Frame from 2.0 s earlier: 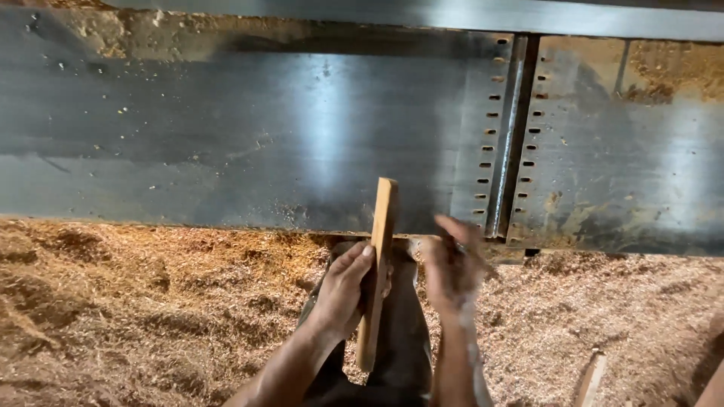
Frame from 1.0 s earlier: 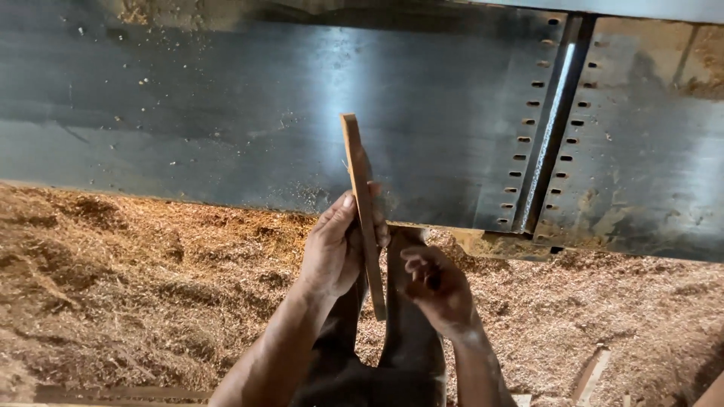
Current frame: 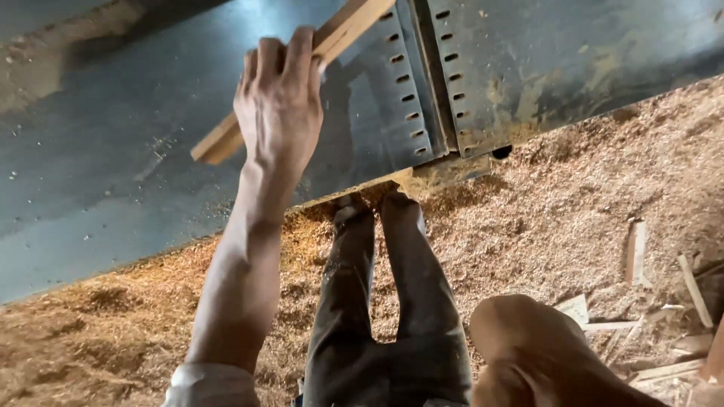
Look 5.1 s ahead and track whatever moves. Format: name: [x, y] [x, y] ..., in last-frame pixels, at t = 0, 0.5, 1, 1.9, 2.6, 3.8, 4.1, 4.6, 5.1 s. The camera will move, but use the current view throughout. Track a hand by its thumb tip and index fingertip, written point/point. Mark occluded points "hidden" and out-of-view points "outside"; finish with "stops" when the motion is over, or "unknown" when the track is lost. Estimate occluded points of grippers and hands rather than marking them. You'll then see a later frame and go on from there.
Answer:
wooden stick: [303, 70] [301, 67] [283, 70] [333, 15] [333, 11] [264, 54] [254, 47] stops
small dark wrench: hidden hidden hidden [467, 181] [466, 182] [471, 178] [476, 179] [521, 123] outside
cylindrical metal jointer cutter head: [428, 62] [428, 62] [428, 62] [420, 36] [418, 34] [417, 35] [420, 37] [426, 35] [433, 32]
left hand: [317, 53]/[305, 37] [324, 48]/[313, 32] [310, 50]/[300, 33] outside outside [289, 37]/[268, 6] [411, 61]/[398, 12] [421, 62]/[417, 2] [416, 65]/[431, 8]

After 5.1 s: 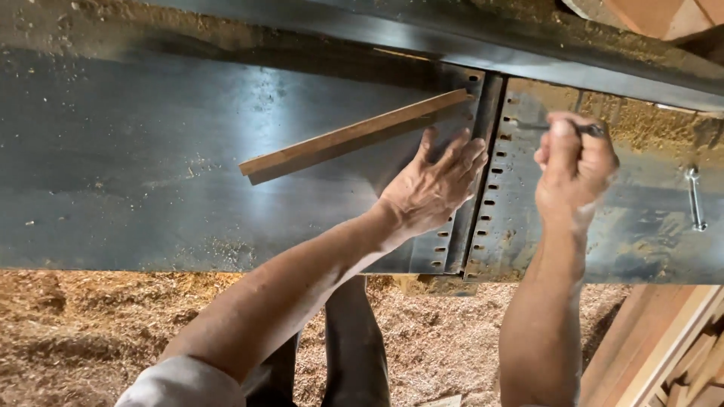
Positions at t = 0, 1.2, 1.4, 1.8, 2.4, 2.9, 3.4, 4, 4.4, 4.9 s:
small dark wrench: [554, 128] [524, 111] [532, 112] [527, 111] [528, 119] [517, 230] [556, 166] [533, 121] [503, 250] [491, 249]
left hand: [459, 196]/[487, 163] [468, 192]/[480, 156] [469, 192]/[480, 156] [469, 192]/[480, 158] [469, 192]/[479, 158] [468, 193]/[480, 157] [472, 200]/[483, 154] [479, 200]/[490, 155] [479, 209]/[495, 155] [479, 209]/[498, 154]
right hand: [566, 126]/[552, 125] [529, 104]/[523, 101] [533, 108]/[525, 103] [533, 107]/[525, 104] [529, 115]/[521, 111] [520, 225]/[514, 223] [551, 160]/[540, 156] [541, 121]/[531, 120] [510, 250]/[500, 243] [492, 249]/[489, 242]

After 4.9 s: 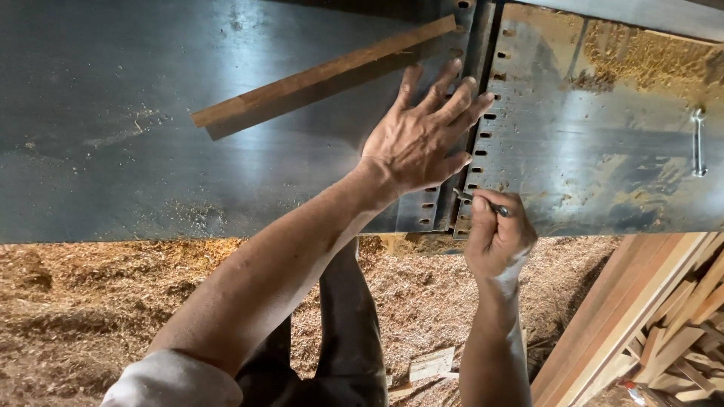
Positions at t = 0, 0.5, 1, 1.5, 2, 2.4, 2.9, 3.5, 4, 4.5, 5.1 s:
wooden stick: [325, 71] [325, 71] [325, 71] [348, 76] [401, 66] [401, 69] [388, 103] [399, 154] [292, 58] [295, 52] [295, 52]
small dark wrench: [482, 202] [509, 238] [451, 258] [451, 259] [450, 261] [450, 261] [454, 259] [452, 259] [462, 259] [468, 255] [561, 90]
cylindrical metal jointer cutter head: [467, 122] [467, 124] [461, 124] [457, 121] [452, 122] [452, 123] [454, 122] [453, 122] [454, 124] [459, 126] [468, 125]
left hand: [469, 159]/[491, 96] [472, 158]/[487, 94] [461, 165]/[482, 106] [369, 83]/[353, 53] [422, 69]/[417, 54] [422, 69]/[417, 54] [413, 109]/[404, 96] [416, 152]/[412, 146] [334, 65]/[323, 35] [459, 141]/[473, 87] [467, 139]/[485, 86]
right hand: [483, 201]/[481, 195] [510, 235]/[495, 231] [441, 239]/[448, 234] [439, 232]/[446, 234] [437, 231]/[439, 229] [436, 231]/[438, 229] [440, 230]/[440, 228] [436, 228]/[438, 225] [441, 230]/[451, 228] [447, 235]/[464, 237] [583, 89]/[561, 88]

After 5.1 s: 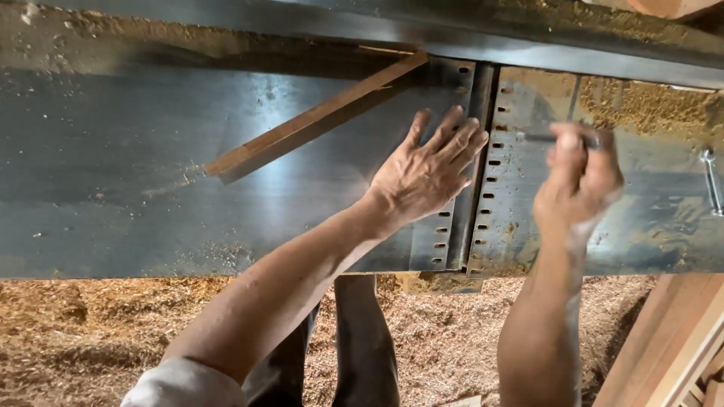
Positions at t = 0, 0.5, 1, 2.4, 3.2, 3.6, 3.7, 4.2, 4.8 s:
small dark wrench: [554, 139] [522, 106] [519, 106] [523, 111] [497, 246] [496, 243] [493, 240] [502, 282] [463, 289]
left hand: [472, 182]/[486, 136] [472, 182]/[487, 137] [473, 181]/[486, 136] [474, 182]/[486, 136] [478, 196]/[488, 131] [478, 194]/[490, 129] [478, 194]/[490, 130] [479, 193]/[491, 129] [356, 130]/[342, 96]
right hand: [574, 139]/[555, 137] [530, 102]/[520, 104] [529, 100]/[520, 102] [533, 107]/[525, 106] [505, 249]/[499, 242] [502, 245]/[497, 237] [501, 243]/[497, 235] [513, 275]/[497, 271] [457, 270]/[458, 269]

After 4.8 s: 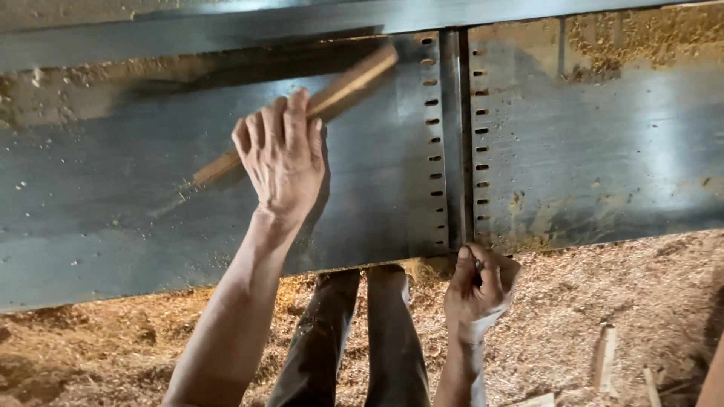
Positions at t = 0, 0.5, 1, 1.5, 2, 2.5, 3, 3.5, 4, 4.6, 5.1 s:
wooden stick: [296, 118] [370, 101] [370, 106] [370, 104] [379, 142] [381, 141] [386, 191] [388, 189] [389, 184] [385, 101] [385, 101]
left hand: [322, 120]/[302, 90] [386, 97]/[384, 90] [387, 99]/[385, 91] [385, 99]/[383, 92] [397, 137]/[394, 131] [394, 137]/[397, 131] [405, 188]/[405, 181] [406, 186]/[405, 180] [406, 178]/[405, 173] [406, 100]/[403, 89] [400, 96]/[397, 85]

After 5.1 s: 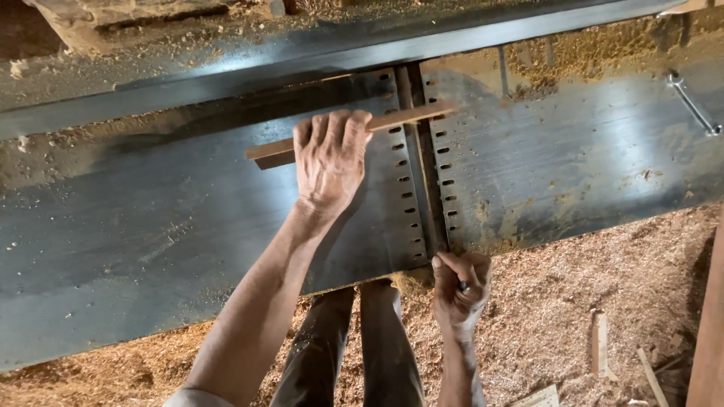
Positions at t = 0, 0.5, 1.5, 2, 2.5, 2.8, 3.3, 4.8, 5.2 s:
wooden stick: [352, 131] [297, 118] [328, 114] stops
small dark wrench: [458, 279] [463, 280] [450, 294] [450, 290] [440, 283] [442, 280] [442, 280] [448, 280] [451, 280]
cylindrical metal jointer cutter head: [423, 162] [422, 161] [428, 166] [440, 174] stops
left hand: [365, 126]/[360, 118] [365, 142]/[354, 117] [442, 223]/[429, 208] [446, 219]/[438, 209] [446, 218]/[439, 211] [448, 218]/[440, 210] stops
right hand: [437, 259]/[440, 256] [442, 255]/[442, 251] [454, 297]/[454, 294] [448, 289]/[450, 284] [437, 282]/[440, 280] [440, 277]/[441, 278] [441, 277]/[443, 280] [446, 275]/[448, 279] [449, 276]/[449, 280]

